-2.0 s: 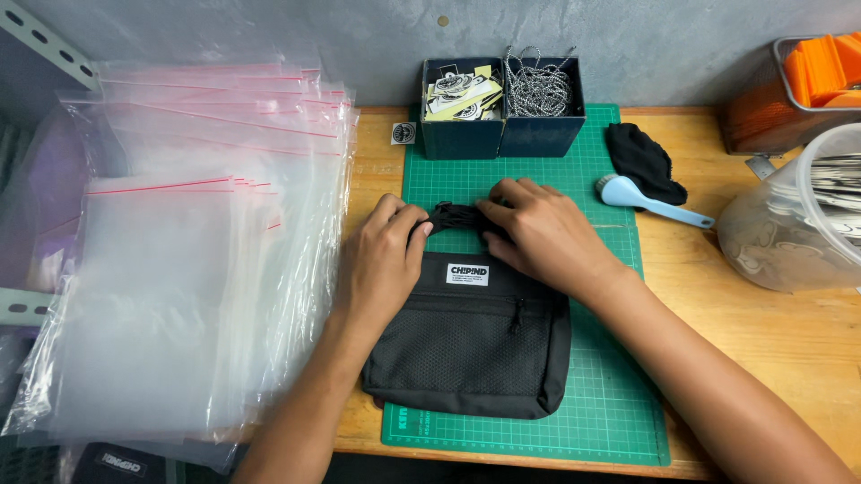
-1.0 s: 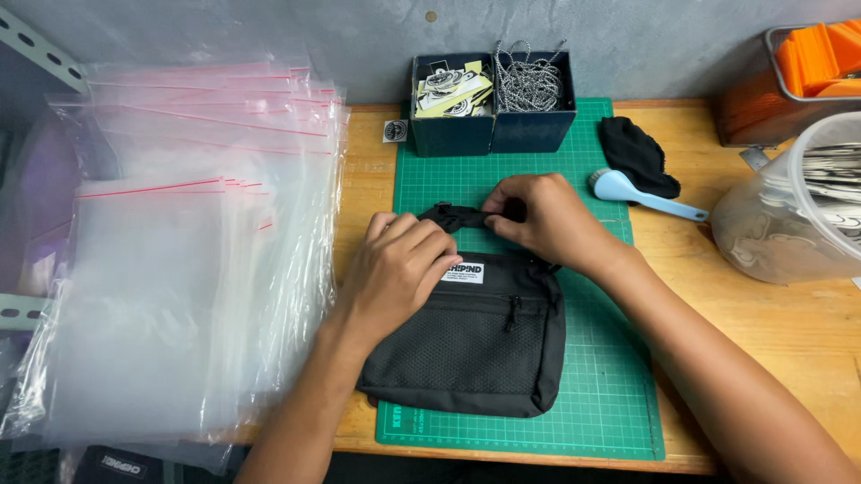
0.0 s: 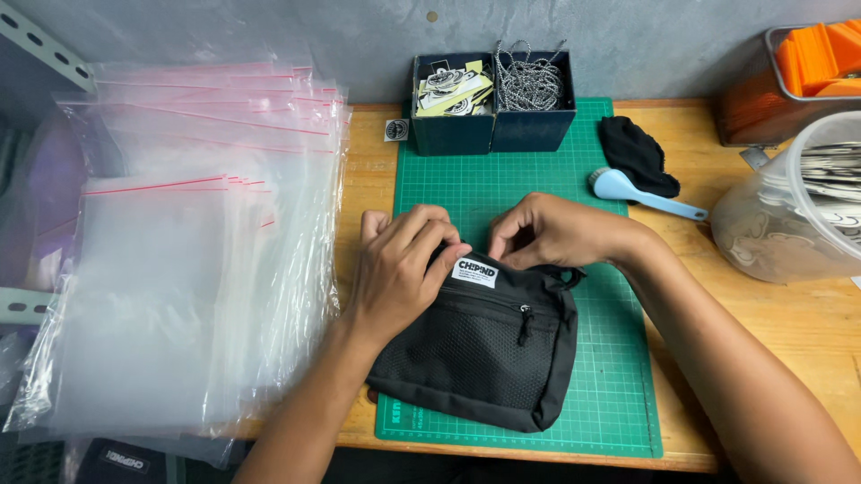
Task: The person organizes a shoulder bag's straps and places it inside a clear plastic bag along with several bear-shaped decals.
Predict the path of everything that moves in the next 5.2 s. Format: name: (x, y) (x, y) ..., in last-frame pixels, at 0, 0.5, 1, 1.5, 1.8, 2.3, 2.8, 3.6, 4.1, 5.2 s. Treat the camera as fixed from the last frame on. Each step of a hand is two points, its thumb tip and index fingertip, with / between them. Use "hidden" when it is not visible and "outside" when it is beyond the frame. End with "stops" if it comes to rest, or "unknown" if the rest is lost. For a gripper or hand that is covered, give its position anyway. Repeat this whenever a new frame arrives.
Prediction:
black shoulder bag: (476, 336) (469, 321) (472, 314) (481, 308) (484, 300) (494, 294) (504, 320) (492, 338) (483, 312) (487, 296)
left hand: (469, 245)/(454, 248) (458, 249)/(444, 224) (449, 240)/(430, 252) (442, 233)/(436, 246) (432, 236)/(412, 234) (446, 235)/(443, 230) (454, 238)/(452, 246) (443, 247)/(434, 261) (442, 240)/(428, 248) (490, 289)/(485, 231)
right hand: (501, 269)/(499, 276) (484, 266)/(491, 277) (487, 263)/(494, 263) (503, 247)/(500, 254) (509, 233)/(509, 226) (538, 232)/(532, 218) (535, 251)/(529, 258) (520, 274)/(509, 287) (523, 245)/(510, 221) (499, 261)/(493, 206)

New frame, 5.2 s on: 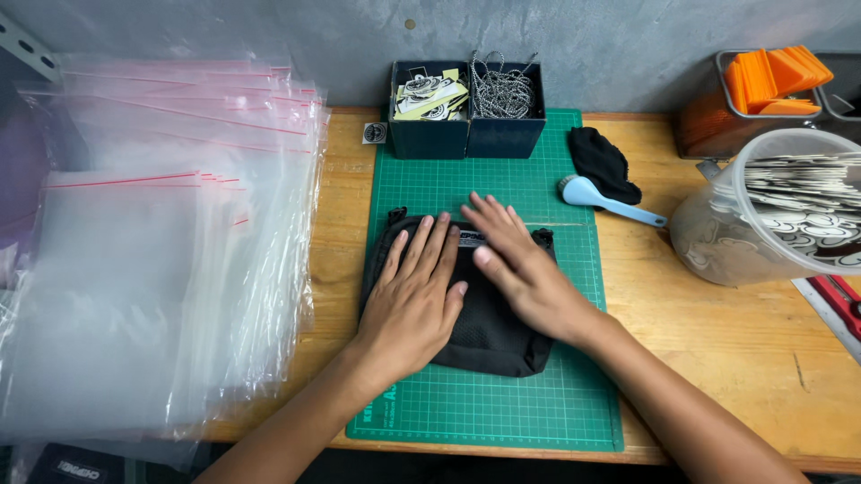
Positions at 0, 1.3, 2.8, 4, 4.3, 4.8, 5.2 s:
black shoulder bag: (459, 296) (447, 277) stops
left hand: (460, 288)/(457, 231) (498, 240)/(507, 215) (498, 223)/(496, 223) (499, 216)/(505, 211) (497, 211)/(501, 203) (492, 211)/(497, 195) (492, 205)/(498, 191)
right hand: (469, 260)/(464, 207) (530, 239)/(526, 193) (523, 246)/(522, 206) (524, 243)/(515, 216) (526, 244)/(516, 219) (533, 145)/(536, 135) (505, 86)/(512, 85)

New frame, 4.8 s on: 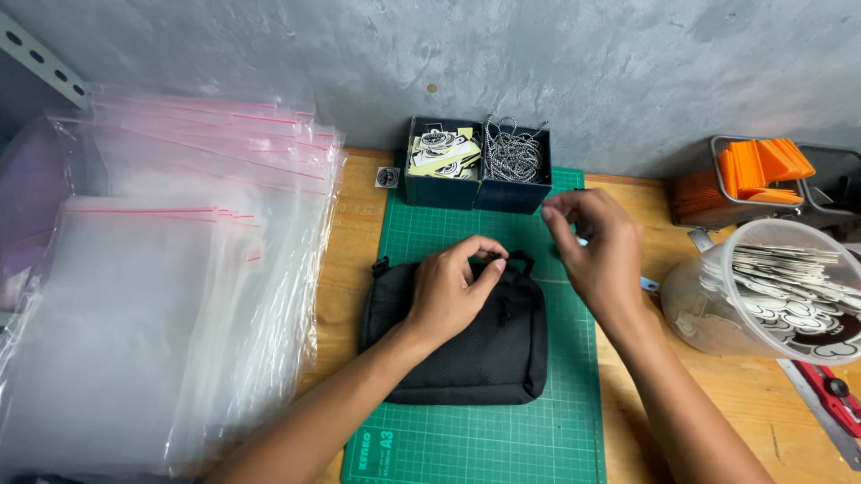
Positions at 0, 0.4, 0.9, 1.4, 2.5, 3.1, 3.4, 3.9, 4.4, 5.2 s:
metal ball chain: hidden hidden (599, 161) (521, 255) hidden hidden hidden hidden hidden (524, 278)
left hand: (498, 270)/(504, 256) (499, 265)/(505, 253) (506, 261)/(508, 254) (508, 257)/(518, 248) (502, 253)/(512, 246) (503, 253)/(512, 246) (502, 253)/(510, 247) (503, 258)/(509, 246) (503, 268)/(515, 239) (519, 281)/(527, 264)
right hand: (541, 212)/(545, 204) (517, 152)/(524, 151) (655, 93)/(657, 114) (527, 260)/(526, 251) (522, 266)/(522, 266) (516, 262)/(519, 263) (514, 265)/(518, 266) (511, 268)/(514, 265) (518, 265)/(520, 265) (521, 276)/(515, 268)

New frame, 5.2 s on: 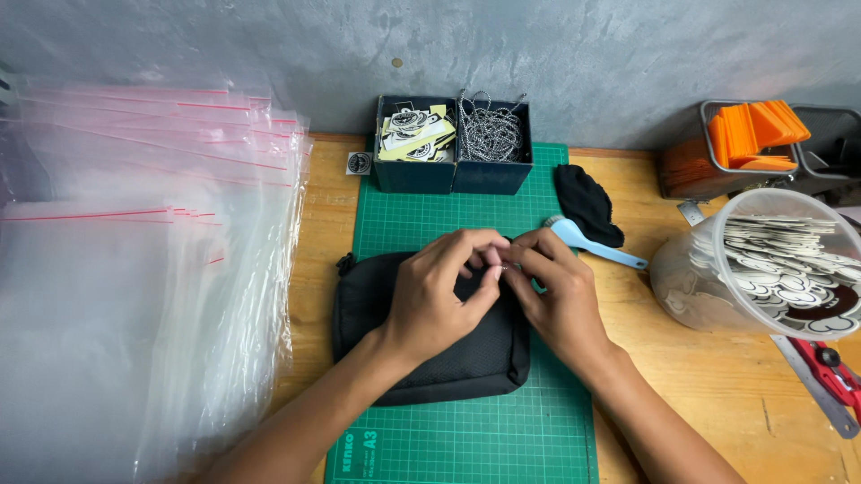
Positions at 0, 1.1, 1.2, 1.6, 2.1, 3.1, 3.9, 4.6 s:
metal ball chain: (506, 266) (496, 260) (502, 260) (513, 281) (527, 306) (517, 281) (498, 276) (503, 248)
brown and white bear-shaped tag: hidden hidden hidden hidden hidden (623, 254) (550, 322) (536, 312)
left hand: (500, 271)/(506, 254) (492, 267)/(506, 256) (495, 272)/(504, 253) (510, 285)/(516, 261) (543, 290)/(550, 287) (527, 274)/(531, 279) (513, 269)/(521, 271) (509, 256)/(515, 242)
right hand: (503, 263)/(497, 256) (505, 263)/(496, 264) (511, 258)/(501, 259) (514, 266)/(507, 269) (744, 230)/(734, 216) (665, 213)/(668, 194) (519, 279)/(520, 260) (519, 263)/(514, 260)

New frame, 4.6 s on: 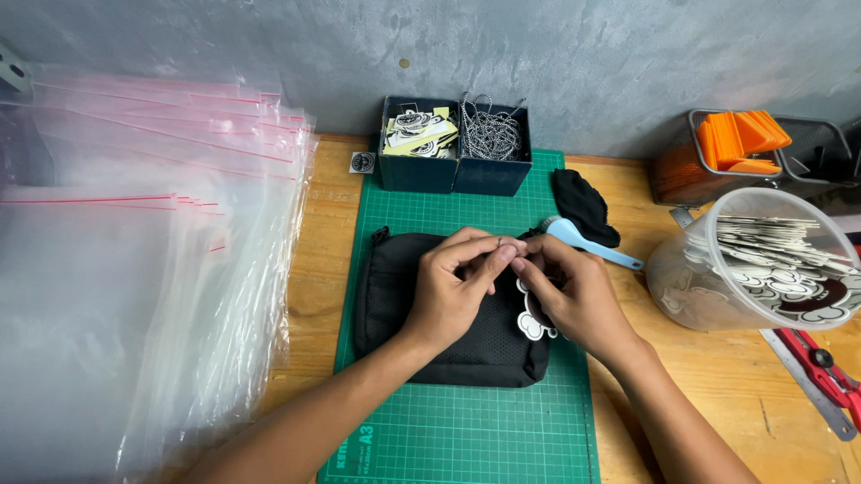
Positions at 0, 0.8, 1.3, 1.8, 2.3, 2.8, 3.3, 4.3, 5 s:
metal ball chain: (506, 243) (518, 253) (526, 249) (530, 258) stops
brown and white bear-shaped tag: (538, 309) (547, 310) (572, 250) (553, 254) stops
left hand: (513, 249)/(518, 236) (521, 258)/(528, 240) (519, 256)/(526, 252) (521, 261)/(530, 251) (523, 263)/(531, 253) (521, 264)/(529, 259) stops
right hand: (521, 260)/(516, 258) (520, 264)/(518, 271) (584, 227)/(574, 208) (558, 233)/(555, 218) (555, 236)/(553, 220) (552, 238)/(552, 220) (563, 231)/(563, 213) (561, 235)/(559, 217) (560, 234)/(557, 218)

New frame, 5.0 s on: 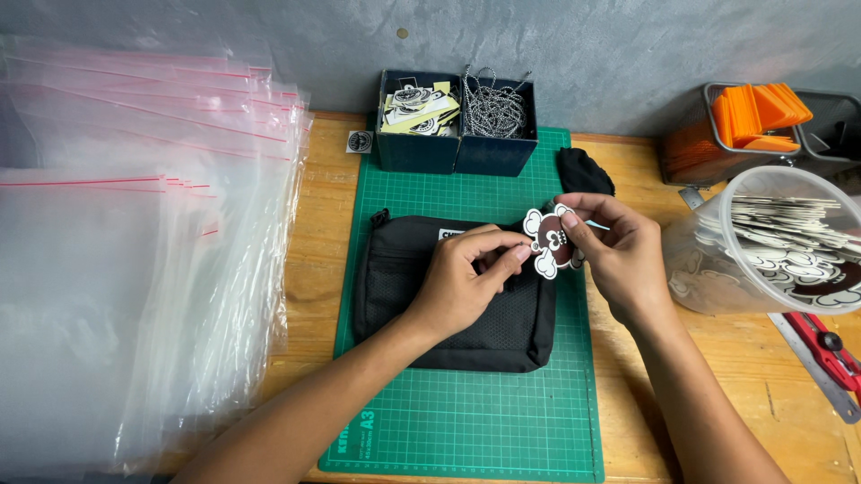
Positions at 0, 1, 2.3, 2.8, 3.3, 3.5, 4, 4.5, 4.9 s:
metal ball chain: (533, 245) (522, 239) (529, 245) (541, 235) (531, 240) (530, 242) (538, 244) (538, 232) (539, 221)
brown and white bear-shaped tag: (553, 239) (541, 239) (548, 283) (540, 271) (509, 275) (509, 274) (512, 284) (523, 263) (518, 254)
left hand: (524, 250)/(533, 246) (521, 248)/(530, 248) (536, 256)/(540, 256) (531, 231)/(533, 258) (526, 227)/(526, 249) (528, 227)/(527, 250) (531, 249)/(540, 225) (532, 234)/(528, 233) (532, 229)/(535, 217)
right hand: (565, 216)/(562, 198) (529, 243)/(525, 229) (524, 250)/(523, 235) (545, 231)/(555, 240) (549, 225)/(546, 213) (536, 242)/(536, 224) (542, 222)/(546, 226) (549, 227)/(552, 226) (546, 225)/(545, 229)

